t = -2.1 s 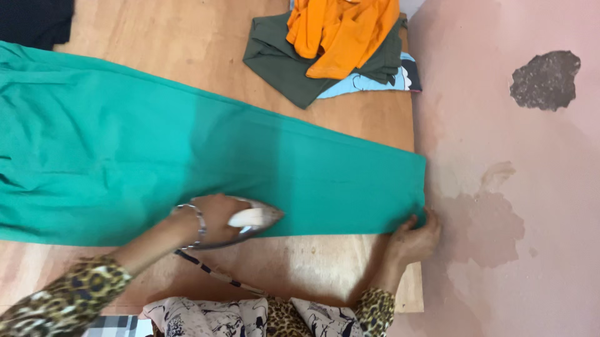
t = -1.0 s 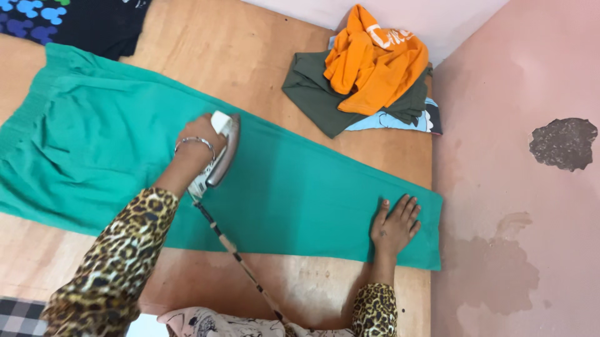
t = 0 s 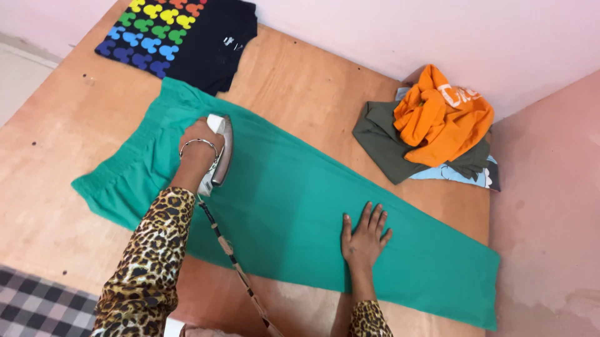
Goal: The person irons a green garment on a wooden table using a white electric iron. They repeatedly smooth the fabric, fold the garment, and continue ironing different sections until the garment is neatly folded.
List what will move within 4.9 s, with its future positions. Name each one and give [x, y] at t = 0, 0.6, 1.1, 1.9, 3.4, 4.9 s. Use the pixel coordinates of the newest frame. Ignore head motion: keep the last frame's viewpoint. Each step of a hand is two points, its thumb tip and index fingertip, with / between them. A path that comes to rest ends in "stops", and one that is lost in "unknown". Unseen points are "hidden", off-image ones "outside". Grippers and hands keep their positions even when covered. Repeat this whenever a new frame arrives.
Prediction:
white electric iron: [217, 154] [248, 166] [381, 246] [275, 243] [225, 256] [190, 164]
left hand: [218, 134]/[209, 124] [264, 146]/[254, 139] [404, 237]/[386, 216] [147, 208]/[130, 184] [127, 215]/[117, 189] [175, 198]/[167, 174]
right hand: [348, 217]/[371, 204] [348, 218]/[372, 205] [409, 237]/[406, 230] [262, 233]/[271, 234] [198, 248]/[221, 233] [173, 129]/[199, 140]

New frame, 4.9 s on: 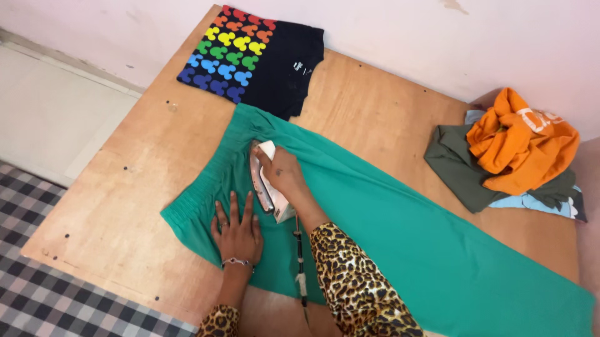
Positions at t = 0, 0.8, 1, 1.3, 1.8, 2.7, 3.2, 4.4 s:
white electric iron: [269, 183] [391, 223] [418, 246] [396, 265] [519, 291] [521, 335] outside outside
green trousers: [356, 225] [356, 225] [356, 225] [356, 225] [356, 225] [356, 225] [356, 225] [370, 227]
left hand: [256, 217]/[249, 192] [268, 215]/[253, 191] [267, 215]/[251, 192] [359, 246]/[353, 218] [366, 249]/[359, 222] [463, 297]/[467, 272] [396, 286]/[419, 266] [508, 261]/[507, 265]
right hand: [257, 150]/[276, 158] [392, 191]/[400, 200] [426, 212]/[424, 229] [402, 238]/[411, 245] [538, 261]/[529, 278] [531, 313]/[518, 311] [499, 326]/[502, 325] outside

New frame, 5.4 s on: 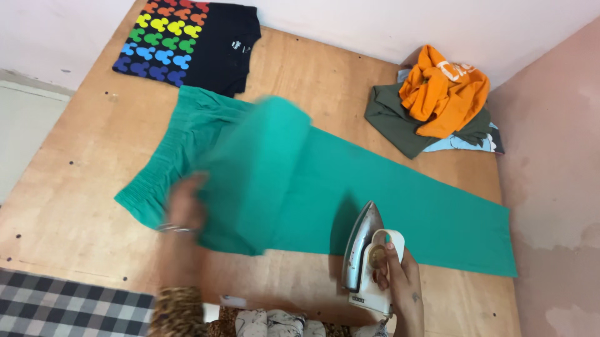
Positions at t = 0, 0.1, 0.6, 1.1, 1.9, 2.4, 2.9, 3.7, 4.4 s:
white electric iron: [371, 260] [362, 256] [342, 214] [460, 225] [498, 245] [460, 257] [348, 235] [391, 223] [449, 223]
left hand: [200, 181]/[207, 178] [127, 186]/[122, 183] [333, 218]/[328, 192] [361, 226]/[356, 207] [428, 247]/[425, 219] [410, 297]/[420, 277] [289, 222]/[289, 216] [356, 209]/[350, 187] [338, 191]/[330, 170]
right hand: [390, 243]/[379, 250] [377, 237]/[367, 244] [341, 189]/[351, 193] [472, 195]/[473, 214] [515, 219]/[516, 232] [458, 253]/[457, 250] [343, 241]/[344, 229] [389, 201]/[397, 202] [445, 206]/[444, 212]

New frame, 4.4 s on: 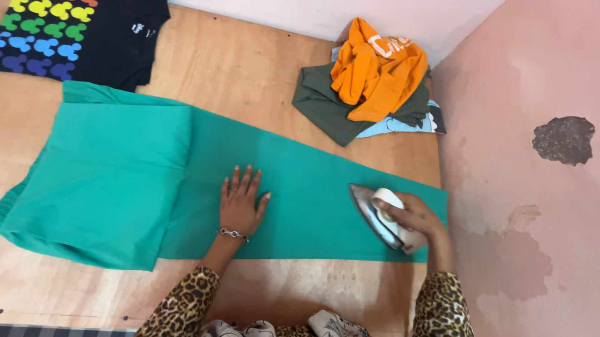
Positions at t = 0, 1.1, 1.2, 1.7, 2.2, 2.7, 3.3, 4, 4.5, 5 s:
white electric iron: [386, 220] [299, 166] [284, 184] [250, 149] [229, 148] [202, 139] [152, 104] [318, 187] [406, 229] [278, 235]
left hand: [268, 195]/[258, 171] [245, 192]/[232, 166] [238, 192]/[224, 167] [216, 178]/[200, 164] [198, 178]/[180, 163] [200, 177]/[177, 161] [200, 174]/[178, 161] [196, 173]/[174, 157] [198, 191]/[172, 170] [169, 242]/[159, 236]
right hand: [380, 202]/[383, 208] [288, 147]/[299, 156] [274, 173]/[281, 167] [232, 128]/[248, 140] [210, 131]/[228, 142] [175, 128]/[188, 133] [127, 87]/[147, 90] [311, 163]/[315, 171] [414, 202]/[413, 217] [263, 230]/[272, 228]

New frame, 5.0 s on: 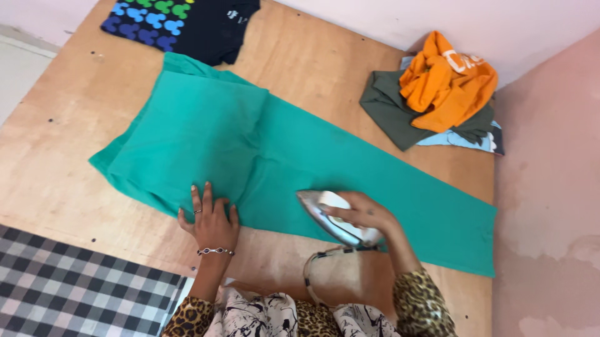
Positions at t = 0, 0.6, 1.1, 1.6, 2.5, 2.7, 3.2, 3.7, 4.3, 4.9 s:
white electric iron: [337, 217] [270, 212] [251, 223] [275, 221] [228, 217] [200, 212] [223, 215] [308, 206] [384, 231] [467, 209]
green trousers: [272, 168] [273, 171] [269, 175] [283, 176] [259, 171] stops
left hand: [234, 209]/[225, 202] [210, 184]/[208, 181] [204, 187]/[194, 175] [128, 168]/[107, 175] [172, 205]/[167, 194] [164, 173]/[162, 165] [162, 209]/[162, 197] [314, 206]/[304, 190] [405, 235]/[402, 217] [477, 222]/[468, 212]
right hand: [326, 210]/[330, 210] [258, 213]/[266, 203] [241, 224]/[250, 211] [273, 221]/[282, 214] [219, 220]/[233, 214] [186, 214]/[204, 208] [209, 212]/[227, 205] [342, 192]/[343, 189] [448, 242]/[462, 236] [477, 265]/[485, 261]

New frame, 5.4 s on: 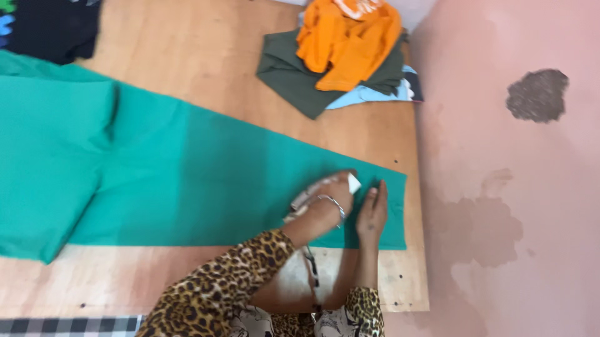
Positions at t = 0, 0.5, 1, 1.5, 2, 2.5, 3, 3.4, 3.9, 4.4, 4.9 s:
white electric iron: [326, 197] [163, 161] [142, 173] [165, 190] [341, 207] [434, 262] [436, 264] [429, 262] stops
green trousers: [155, 168] [155, 168] [155, 168] [155, 168] [155, 168] [155, 168] [155, 168] [155, 168] [155, 168] [172, 178] [159, 176]
left hand: [346, 185]/[342, 178] [173, 138]/[157, 133] [149, 149]/[128, 147] [184, 160]/[172, 160] [375, 197]/[364, 174] [430, 233]/[429, 235] [421, 232]/[416, 242] [267, 218]/[273, 217] outside outside outside
right hand: [375, 193]/[385, 184] [348, 193]/[376, 184] [352, 195]/[378, 185] [355, 204]/[380, 191] [399, 232]/[405, 214] [406, 266]/[424, 248] [405, 270]/[413, 251] [379, 260]/[398, 246] [325, 231]/[349, 220] [283, 217]/[314, 205] [283, 217]/[313, 205]

